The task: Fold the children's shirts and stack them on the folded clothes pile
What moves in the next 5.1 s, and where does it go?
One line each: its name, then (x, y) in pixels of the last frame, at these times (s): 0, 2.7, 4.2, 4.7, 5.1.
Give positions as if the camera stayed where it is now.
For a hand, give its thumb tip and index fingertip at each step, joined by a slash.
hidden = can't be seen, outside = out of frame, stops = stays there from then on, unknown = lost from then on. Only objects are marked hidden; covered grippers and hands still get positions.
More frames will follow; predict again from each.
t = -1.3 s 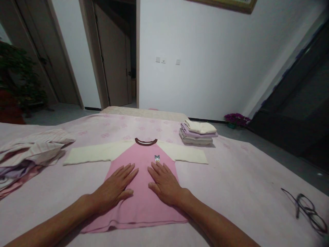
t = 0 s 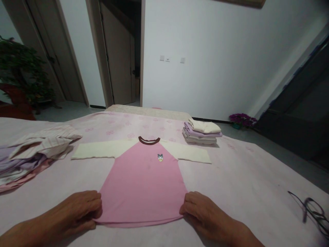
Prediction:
left hand: (97, 223)/(92, 219) (92, 143)/(89, 145) (103, 195)/(92, 200) (131, 200)/(129, 201) (137, 143)/(137, 147)
right hand: (189, 214)/(184, 219) (147, 151)/(145, 149) (143, 153)/(142, 149) (163, 137)/(162, 136) (145, 151)/(139, 150)

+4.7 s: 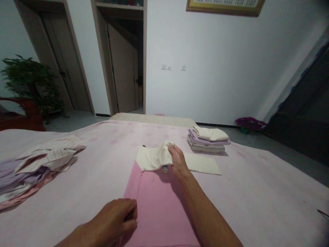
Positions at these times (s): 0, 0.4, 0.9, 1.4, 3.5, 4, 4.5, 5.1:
pink shirt with cream sleeves: (153, 192) (153, 193) (158, 183) (158, 183) (167, 196) (159, 194) (150, 191) (152, 182)
left hand: (133, 220)/(131, 222) (141, 154)/(140, 158) (142, 150)/(141, 151) (141, 152)/(139, 152) (168, 162)/(170, 158) unknown
right hand: (167, 147)/(166, 146) (148, 163)/(143, 163) (135, 200)/(135, 198) (132, 209)/(134, 209) (176, 159)/(174, 152) (191, 174)/(186, 167) (163, 211)/(159, 189) (167, 156)/(165, 151)

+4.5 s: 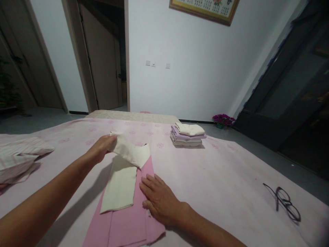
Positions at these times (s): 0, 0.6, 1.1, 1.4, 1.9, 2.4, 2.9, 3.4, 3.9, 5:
pink shirt with cream sleeves: (130, 189) (132, 179) (131, 181) (131, 182) (130, 187) (128, 193) (127, 192) (130, 194) (130, 194) (128, 192)
left hand: (120, 136)/(121, 140) (144, 190)/(153, 179) (149, 197)/(155, 187) (140, 201)/(150, 192) (141, 223)/(153, 205) (136, 242)/(142, 243) (132, 244)/outside (134, 190)/(137, 173) (135, 191)/(139, 174) (100, 208)/(111, 206)
right hand: (143, 205)/(139, 185) (150, 152)/(148, 148) (148, 155)/(145, 150) (150, 158)/(146, 150) (142, 166)/(140, 158) (149, 226)/(144, 225) (145, 218)/(142, 220) (131, 229)/(131, 193) (137, 169)/(138, 156) (150, 204)/(145, 204)

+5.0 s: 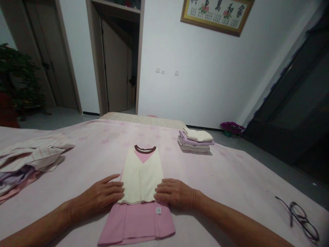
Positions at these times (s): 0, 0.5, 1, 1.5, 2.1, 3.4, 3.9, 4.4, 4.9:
pink shirt with cream sleeves: (141, 189) (144, 171) (143, 166) (143, 166) (143, 166) (143, 163) (141, 164) (140, 165) (142, 162)
left hand: (117, 200)/(126, 200) (124, 171)/(125, 179) (127, 165)/(126, 159) (128, 158)/(126, 151) (119, 168)/(128, 160) (127, 159)/(130, 159) (128, 161)/(123, 152) (133, 175)/(136, 161) (130, 172)/(136, 165)
right hand: (161, 202)/(156, 201) (162, 175)/(159, 179) unknown

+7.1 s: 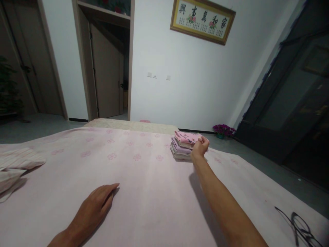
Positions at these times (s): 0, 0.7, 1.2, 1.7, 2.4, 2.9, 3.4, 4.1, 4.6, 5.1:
white striped garment: (14, 167) (14, 167) (14, 167) outside (59, 200) (60, 200) (87, 206) (113, 209) (116, 210) (131, 198)
left hand: (114, 194)/(119, 186) (105, 188)/(111, 181) outside (5, 167)/outside (81, 191)/(86, 179) (62, 194)/(50, 182) (99, 201)/(106, 183) (81, 209)/(91, 194) (81, 205)/(76, 209) (45, 190)/(39, 172)
right hand: (196, 140)/(198, 134) (160, 179)/(157, 169) (154, 195)/(150, 186) (155, 195)/(150, 187) (155, 195)/(150, 188) (156, 195)/(151, 188) (156, 195)/(151, 189) (148, 208)/(147, 211) (179, 179)/(177, 181) (195, 178)/(199, 173)

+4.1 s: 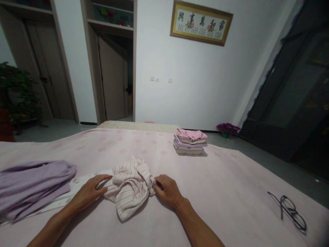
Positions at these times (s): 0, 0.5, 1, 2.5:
white striped garment: (130, 185) (132, 185) (141, 183) (140, 184)
white garment with small prints: (75, 188) (75, 188) (83, 175) (76, 178)
left hand: (105, 187)/(111, 178) (105, 183)/(102, 187) (82, 170)/(77, 158) (116, 184)/(115, 185)
right hand: (156, 186)/(155, 189) (180, 167)/(178, 169) (194, 166)/(197, 163) (159, 170)/(159, 177)

